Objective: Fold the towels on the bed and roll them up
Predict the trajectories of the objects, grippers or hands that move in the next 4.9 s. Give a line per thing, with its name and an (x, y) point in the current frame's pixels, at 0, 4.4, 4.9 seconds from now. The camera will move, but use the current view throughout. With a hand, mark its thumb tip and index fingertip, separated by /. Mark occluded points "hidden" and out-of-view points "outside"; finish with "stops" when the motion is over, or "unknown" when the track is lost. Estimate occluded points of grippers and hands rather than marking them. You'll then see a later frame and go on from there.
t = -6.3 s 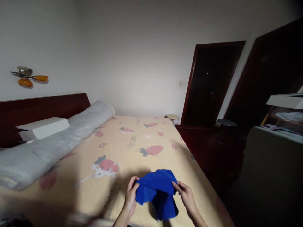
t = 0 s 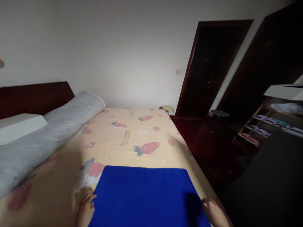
blue towel: (146, 199) (147, 186) (148, 178)
left hand: (90, 202)/(97, 195) (143, 169)/(145, 166) (143, 171)/(145, 170)

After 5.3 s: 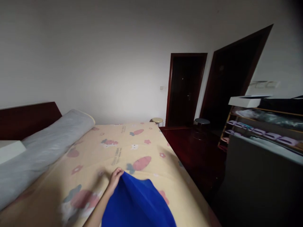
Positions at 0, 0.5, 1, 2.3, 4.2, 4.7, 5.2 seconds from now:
blue towel: (137, 205) (136, 196) (135, 178) (140, 187) (143, 217) (142, 213) (142, 199)
left hand: (126, 170)/(122, 175) (104, 165)/(105, 160) (102, 160)/(102, 155) (117, 214)/(115, 214) outside outside (138, 213)/(142, 198)

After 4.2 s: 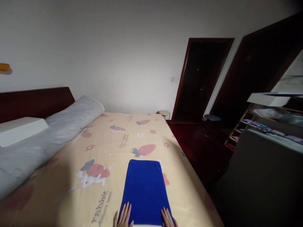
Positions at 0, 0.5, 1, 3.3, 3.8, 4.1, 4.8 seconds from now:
blue towel: (145, 190) (145, 187) (145, 177) (145, 189) (145, 185) stops
left hand: (129, 219)/(132, 205) (142, 211)/(144, 198) (142, 187)/(145, 176) (119, 223)/(128, 214) (122, 208)/(123, 208) (122, 201)/(123, 203) (126, 206)/(126, 202)

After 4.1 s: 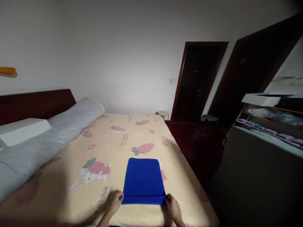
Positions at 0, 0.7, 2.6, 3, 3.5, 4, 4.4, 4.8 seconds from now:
left hand: (123, 196)/(123, 198) (126, 201)/(126, 197) (120, 202)/(123, 197) (134, 211)/(140, 200) (132, 214)/(141, 199) (123, 210)/(132, 196) (137, 211)/(143, 193) (126, 212)/(133, 197)
right hand: (167, 198)/(166, 201) (161, 206)/(159, 199) (168, 202)/(165, 196) (149, 215)/(147, 201) (160, 214)/(154, 200) (169, 212)/(164, 197) (150, 212)/(146, 195) (168, 216)/(162, 200)

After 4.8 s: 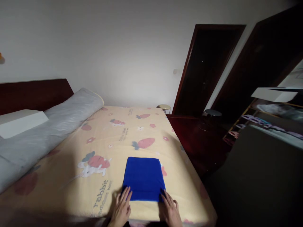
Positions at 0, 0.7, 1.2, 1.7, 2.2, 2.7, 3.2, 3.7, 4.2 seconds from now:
left hand: (125, 206)/(132, 192) (128, 200)/(132, 193) (122, 192)/(125, 188) (130, 193)/(133, 184) (141, 202)/(144, 190) (137, 195)/(140, 184) (120, 192)/(123, 181) (118, 188)/(121, 180) (129, 208)/(139, 195)
right hand: (167, 210)/(161, 195) (162, 201)/(157, 194) (161, 196)/(160, 187) (157, 192)/(156, 186) (145, 201)/(143, 191) (153, 196)/(151, 188) (165, 192)/(163, 184) (170, 189)/(171, 183) (163, 210)/(156, 195)

